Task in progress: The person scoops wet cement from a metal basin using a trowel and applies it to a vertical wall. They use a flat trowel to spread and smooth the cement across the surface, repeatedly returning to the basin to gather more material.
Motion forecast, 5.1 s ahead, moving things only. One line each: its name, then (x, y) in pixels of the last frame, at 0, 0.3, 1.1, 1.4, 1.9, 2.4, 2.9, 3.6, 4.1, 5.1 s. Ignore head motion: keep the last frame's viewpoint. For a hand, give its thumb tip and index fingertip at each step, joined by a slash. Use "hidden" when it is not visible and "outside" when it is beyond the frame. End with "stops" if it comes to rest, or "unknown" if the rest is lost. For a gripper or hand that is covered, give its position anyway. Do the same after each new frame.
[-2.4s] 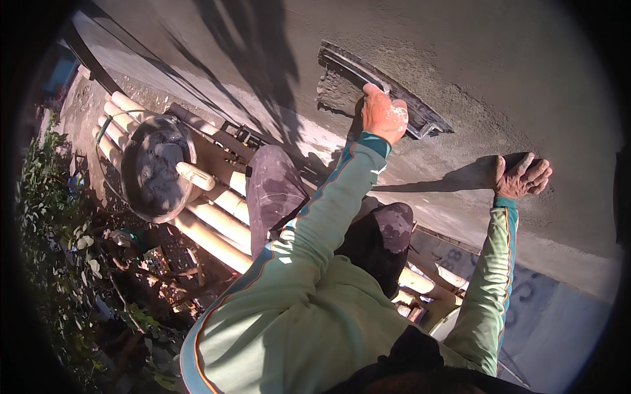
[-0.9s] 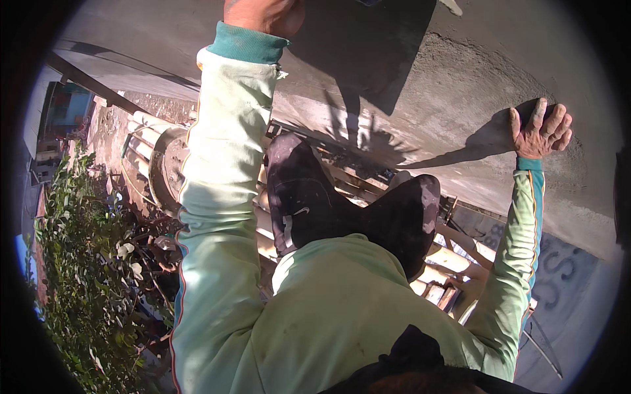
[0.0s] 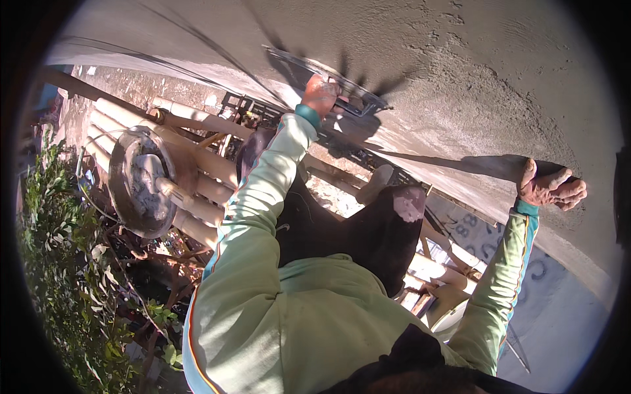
flat rectangular steel plastering trowel: (330, 81) (344, 42) (343, 110) (330, 43) (330, 118) (358, 96) (336, 112) (327, 76) (290, 92) (265, 90)
left hand: (341, 79)/(336, 78) (303, 63)/(311, 54) (338, 114)/(340, 111) (293, 26)/(294, 23) (326, 116)/(327, 109) (365, 111)/(361, 99) (325, 113)/(329, 108) (344, 97)/(338, 79) (297, 98)/(296, 99) (276, 88)/(277, 84)

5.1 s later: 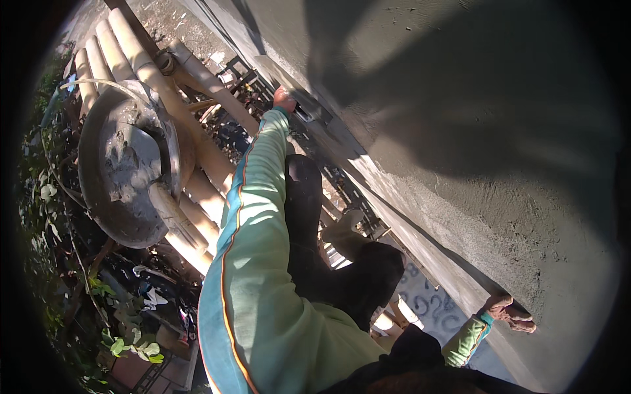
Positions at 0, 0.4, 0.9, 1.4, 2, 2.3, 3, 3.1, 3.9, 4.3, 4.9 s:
flat rectangular steel plastering trowel: (291, 89) (295, 82) (591, 130) (325, 99) (311, 71) (336, 69) (341, 63) (312, 67) (442, 29) (340, 123) (474, 26)
left hand: (304, 92)/(306, 88) (297, 80)/(297, 80) (522, 131)/(526, 114) (322, 93)/(323, 90) (313, 66)/(312, 61) (320, 76)/(317, 59) (330, 78)/(326, 61) (310, 77)/(303, 65) (392, 79)/(382, 25) (340, 122)/(334, 117) (425, 80)/(423, 31)

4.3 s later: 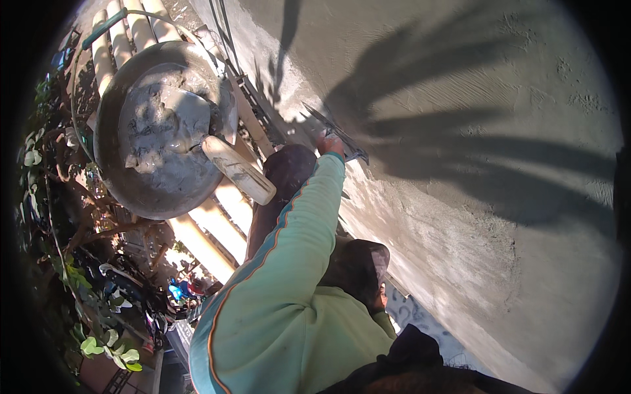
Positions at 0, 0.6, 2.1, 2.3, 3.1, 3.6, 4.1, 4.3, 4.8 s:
flat rectangular steel plastering trowel: (335, 133) (480, 80) (325, 105) (320, 99) (367, 151) (524, 154) (431, 218) (426, 215) (538, 255)
left hand: (336, 132)/(331, 127) (444, 108)/(449, 77) (319, 104)/(322, 99) (320, 99)/(322, 96) (366, 153)/(365, 147) (491, 181)/(499, 160) (428, 231)/(420, 216) (417, 226)/(411, 215) (243, 234)/(234, 216)
right hand: (373, 286)/(372, 286) (369, 286)/(368, 286) (371, 286)/(374, 286) (370, 287)/(373, 287) (367, 282)/(373, 281) (367, 277)/(374, 275) (400, 281)/(422, 279) (399, 263)/(427, 250) (503, 293)/(522, 280)

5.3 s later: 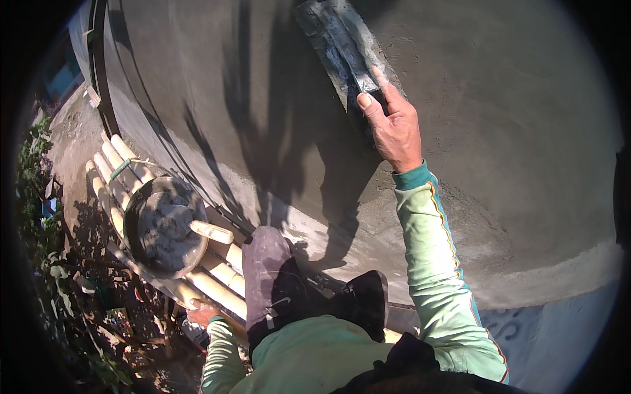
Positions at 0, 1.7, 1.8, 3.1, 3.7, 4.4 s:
flat rectangular steel plastering trowel: (350, 54) (406, 48) (425, 53) (292, 135) outside (255, 125)
left hand: (191, 299)/(189, 309) (186, 305)/(192, 312) (187, 305)/(193, 312) (197, 303)/(194, 305) (206, 301)/(205, 308) (198, 305)/(192, 308)
right hand: (360, 98)/(375, 73) (389, 72)/(400, 41) (412, 85)/(428, 56) (289, 157)/(295, 134) outside (247, 140)/(256, 127)

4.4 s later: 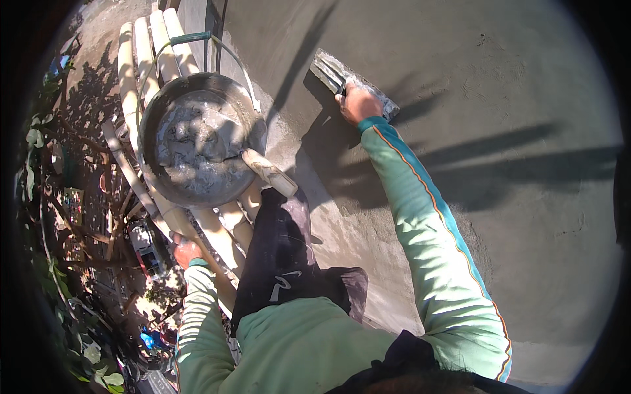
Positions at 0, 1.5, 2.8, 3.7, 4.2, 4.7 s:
flat rectangular steel plastering trowel: (353, 86) (541, 274) (322, 225) (324, 214) (347, 215) (399, 214)
left hand: (181, 233)/(171, 232) (170, 225)/(169, 230) (330, 217)/(325, 218) (322, 216)/(324, 217) (344, 219)/(338, 221) (394, 249)/(395, 240)
right hand: (338, 96)/(350, 88) (531, 285)/(540, 283) (395, 381)/(391, 378) (552, 266)/(555, 240) (362, 275)/(371, 264) (397, 254)/(423, 238)

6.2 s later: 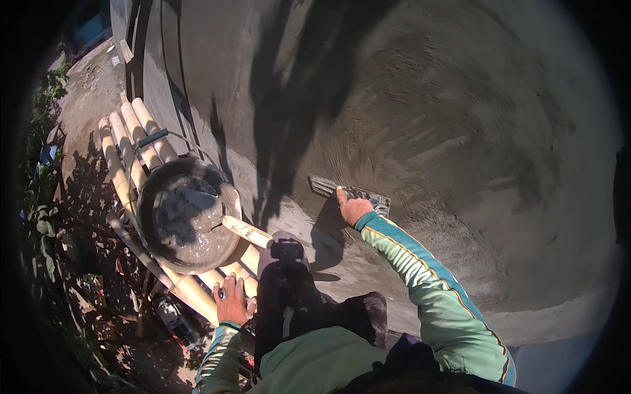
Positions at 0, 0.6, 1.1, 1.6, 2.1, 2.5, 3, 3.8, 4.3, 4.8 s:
flat rectangular steel plastering trowel: (349, 195) (457, 84) (531, 227) outside (294, 96) (351, 214) (413, 70) (476, 96) (338, 173) (372, 176)
left hand: (252, 303)/(238, 281) (253, 301)/(238, 277) (244, 308)/(232, 288) stops
right hand: (345, 204)/(340, 184) (443, 116)/(467, 91) (527, 242)/(535, 232) outside (280, 113)/(289, 94) (351, 226)/(348, 207) (392, 94)/(408, 61) (477, 112)/(484, 95) (331, 191)/(334, 169) (377, 201)/(371, 176)

